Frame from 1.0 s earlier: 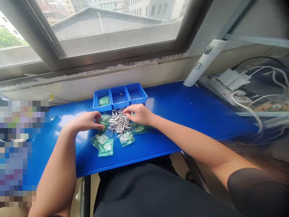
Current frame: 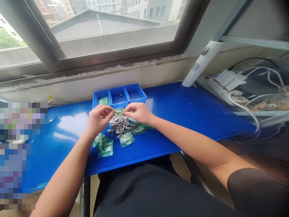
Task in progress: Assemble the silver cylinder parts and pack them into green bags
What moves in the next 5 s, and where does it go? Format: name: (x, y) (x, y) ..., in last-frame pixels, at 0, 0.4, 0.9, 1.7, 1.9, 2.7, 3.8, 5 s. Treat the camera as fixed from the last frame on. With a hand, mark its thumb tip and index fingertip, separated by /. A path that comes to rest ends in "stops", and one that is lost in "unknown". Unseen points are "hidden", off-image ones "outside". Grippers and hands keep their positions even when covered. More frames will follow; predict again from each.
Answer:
left hand: (115, 112)/(114, 112) (115, 115)/(116, 116) (118, 114)/(110, 101) (116, 112)/(114, 109) (116, 113)/(115, 111) stops
right hand: (122, 114)/(124, 114) (125, 113)/(123, 113) (125, 110)/(121, 108) (123, 110)/(122, 108) (123, 110)/(123, 109) (123, 109)/(122, 110) (123, 110)/(122, 111) (123, 108)/(123, 111)

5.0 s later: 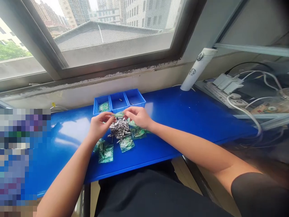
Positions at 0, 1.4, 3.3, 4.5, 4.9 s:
small green bag of parts: (119, 115) (117, 111) (101, 107) stops
left hand: (115, 117)/(114, 116) (110, 116)/(114, 115) (106, 114)/(108, 114) (105, 114)/(108, 114) (109, 117)/(112, 117)

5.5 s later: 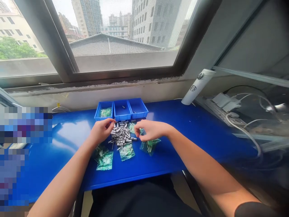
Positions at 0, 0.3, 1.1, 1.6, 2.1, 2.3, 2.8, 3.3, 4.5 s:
small green bag of parts: (146, 146) (146, 144) (124, 127) (122, 127) (122, 123) (121, 116) (123, 118) (122, 122) (121, 118)
left hand: (114, 123)/(115, 124) (114, 124)/(116, 124) (118, 126)/(119, 127) (117, 125)/(118, 126) (116, 124)/(118, 123) (117, 123)/(118, 121) (118, 125)/(118, 122) (118, 124)/(116, 113) (115, 123)/(117, 122)
right hand: (142, 140)/(140, 139) (149, 152)/(138, 141) (125, 127)/(127, 125) (126, 124)/(126, 124) (126, 123)/(126, 122) (126, 124)/(126, 122) (127, 124)/(129, 122) (127, 124)/(127, 119) (127, 124)/(126, 122)

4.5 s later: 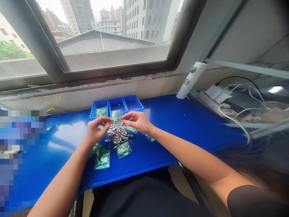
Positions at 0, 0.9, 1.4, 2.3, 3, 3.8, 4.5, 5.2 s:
small green bag of parts: (116, 116) (118, 122) (118, 122) (117, 115) (118, 122) (118, 117) (100, 110) (102, 111)
left hand: (110, 122)/(112, 121) (113, 123)/(113, 119) (112, 122)/(112, 119) (113, 123)/(113, 122) (114, 123)/(112, 120) (113, 124)/(113, 120) (94, 114)/(95, 111) (100, 114)/(101, 113)
right hand: (122, 123)/(122, 120) (123, 122)/(122, 115) (122, 123)/(120, 120) (122, 120)/(122, 119) (122, 121)/(122, 119) (123, 121)/(121, 117) (127, 114)/(126, 110) (131, 122)/(135, 123)

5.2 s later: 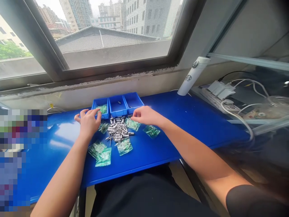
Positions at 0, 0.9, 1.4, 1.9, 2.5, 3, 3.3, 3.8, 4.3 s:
small green bag of parts: (151, 131) (151, 132) (147, 134) (130, 123) (119, 120) (120, 120) (120, 117) (114, 113) (119, 119)
left hand: (100, 112)/(101, 112) (103, 115)/(104, 112) (101, 113)/(103, 112) (112, 121)/(115, 117) (117, 123)/(115, 122) (114, 121)/(112, 124) (115, 118)/(113, 120) (109, 115)/(108, 114) (111, 118)/(112, 116)
right hand: (131, 120)/(135, 121) (148, 139)/(143, 130) (147, 136)/(140, 132) (127, 122)/(131, 118) (124, 119)/(121, 116) (122, 116)/(123, 116) (122, 113)/(124, 114) (118, 113)/(118, 115) (121, 116)/(121, 117)

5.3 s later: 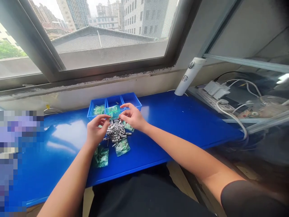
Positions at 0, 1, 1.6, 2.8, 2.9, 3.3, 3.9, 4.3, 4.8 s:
small green bag of parts: (114, 112) (113, 114) (114, 117) (114, 117) (114, 117) (113, 115) (113, 115) (114, 117) (114, 118)
left hand: (109, 120)/(110, 118) (109, 119)/(106, 112) (109, 120)/(108, 118) (109, 120)/(108, 118) (109, 120)/(108, 118) (106, 118)/(107, 117) (109, 119)/(104, 112) (109, 120)/(108, 117) (109, 120)/(109, 118)
right hand: (119, 117)/(120, 109) (119, 115)/(119, 115) stops

